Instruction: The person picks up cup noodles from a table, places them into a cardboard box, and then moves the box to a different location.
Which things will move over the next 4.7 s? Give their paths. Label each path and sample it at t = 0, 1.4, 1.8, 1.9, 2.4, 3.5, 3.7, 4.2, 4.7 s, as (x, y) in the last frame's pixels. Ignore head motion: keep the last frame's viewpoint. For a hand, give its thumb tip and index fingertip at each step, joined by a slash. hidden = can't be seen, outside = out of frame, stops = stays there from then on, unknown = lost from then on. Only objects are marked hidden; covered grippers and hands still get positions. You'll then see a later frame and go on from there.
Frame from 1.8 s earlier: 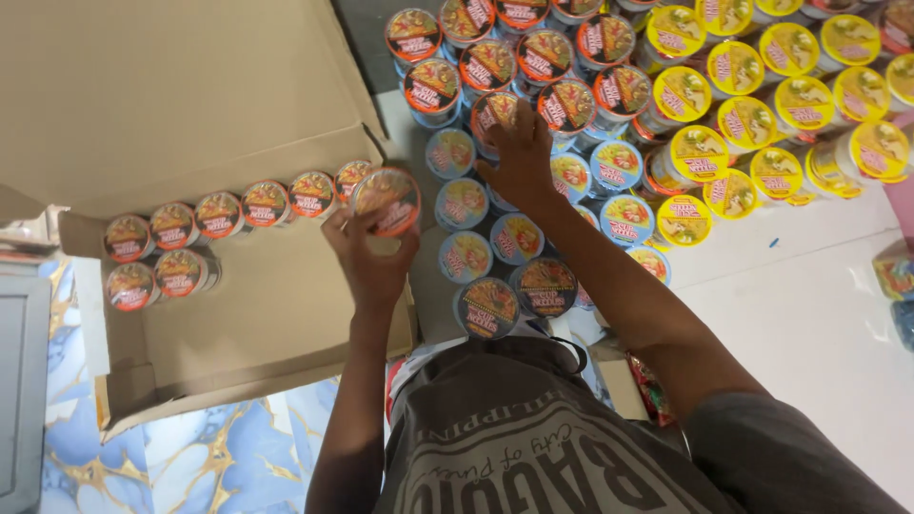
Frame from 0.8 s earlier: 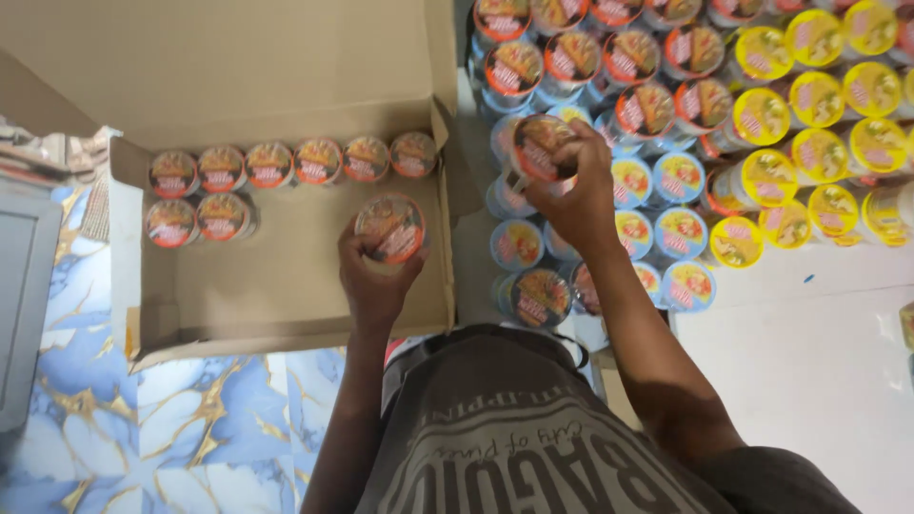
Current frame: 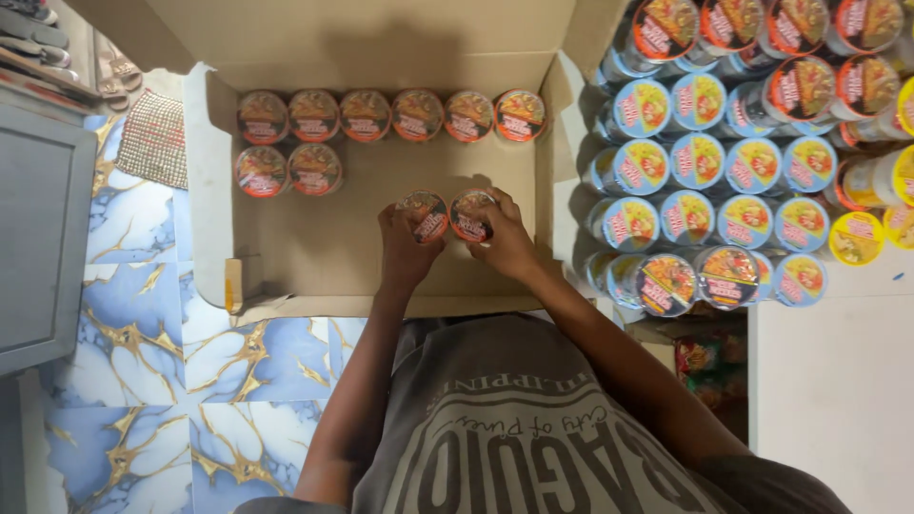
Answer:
red and black lidded noodle cup: (421, 217) (392, 181) (391, 180) (390, 180) (401, 165) stops
red and black lidded noodle cup: (474, 216) (444, 181) (445, 179) (444, 179) (452, 161) stops
red and black lidded noodle cup: (803, 87) (803, 87) (803, 87) (803, 87) (803, 87) (803, 87) (803, 87) (803, 87) (852, 34)
red and black lidded noodle cup: (867, 86) (867, 86) (867, 86) (867, 86) (867, 86) (867, 86) (867, 86) (867, 86) (867, 32)
left hand: (440, 240)/(415, 214) (395, 208)/(400, 185) (400, 211)/(400, 183) (402, 212)/(400, 183) (439, 253)/(439, 237) (638, 190)/(632, 136) (711, 180)/(700, 111) (755, 88)/(769, 34) (762, 84)/(760, 70)
right hand: (470, 247)/(473, 215) (441, 214)/(446, 183) (444, 213)/(445, 181) (444, 212)/(445, 181) (457, 224)/(464, 193) (648, 202)/(660, 160) (725, 190)/(742, 152) (815, 129)/(851, 99) (802, 81)/(850, 42)

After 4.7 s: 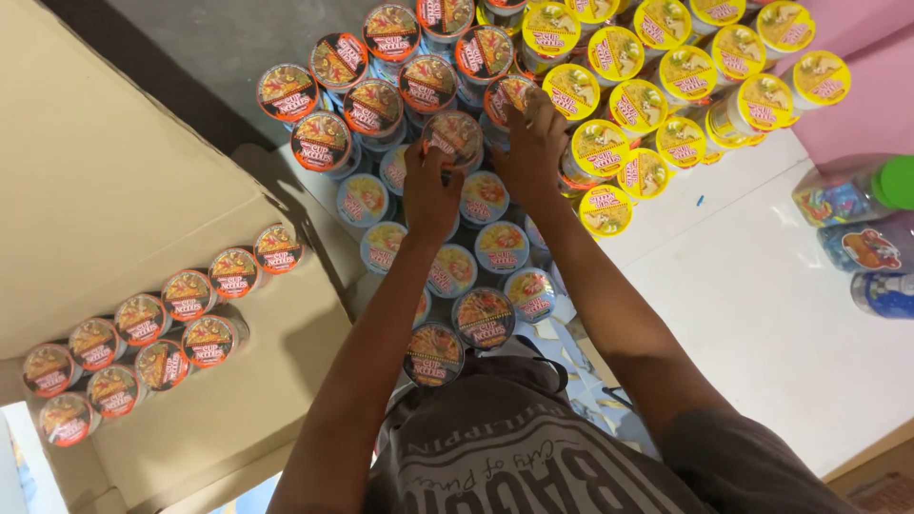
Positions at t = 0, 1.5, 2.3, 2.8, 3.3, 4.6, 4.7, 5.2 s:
red and black lidded noodle cup: (451, 140) (203, 427) (244, 377) (234, 363) (237, 337) (263, 333) stops
red and black lidded noodle cup: (510, 100) (222, 440) (263, 370) (244, 358) (244, 344) (249, 346) (248, 342) (249, 338)
left hand: (457, 171)/(445, 162) (258, 440)/(217, 439) (274, 395)/(248, 386) (258, 387)/(246, 373) (258, 364)/(241, 350) (238, 320)/(213, 300) (236, 305)/(211, 286) (250, 295)/(216, 270)
right hand: (493, 151)/(505, 110) (295, 429)/(289, 396) (314, 375)/(301, 344) (295, 365)/(274, 343) (294, 350)/(271, 329) (294, 349)/(275, 328) stops

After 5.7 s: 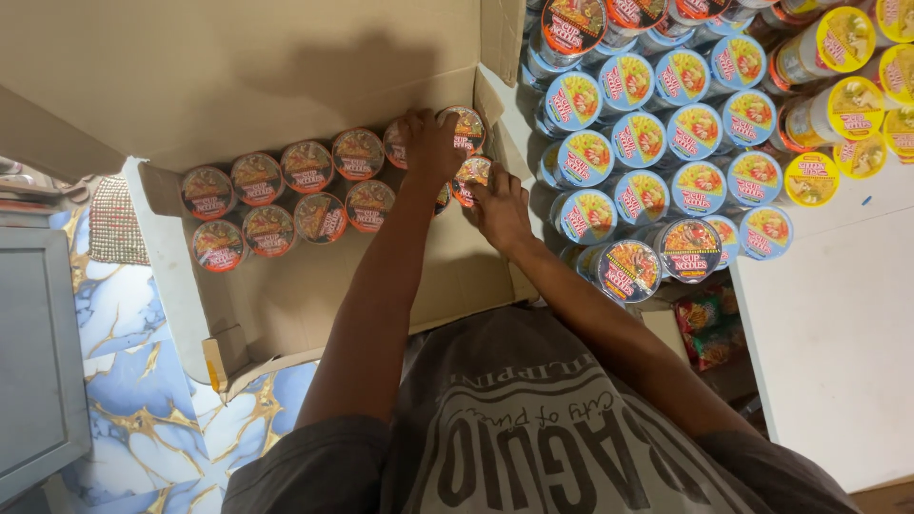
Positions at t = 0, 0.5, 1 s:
left hand: (459, 151)/(451, 117) (460, 155)/(453, 123) (438, 241)/(429, 210)

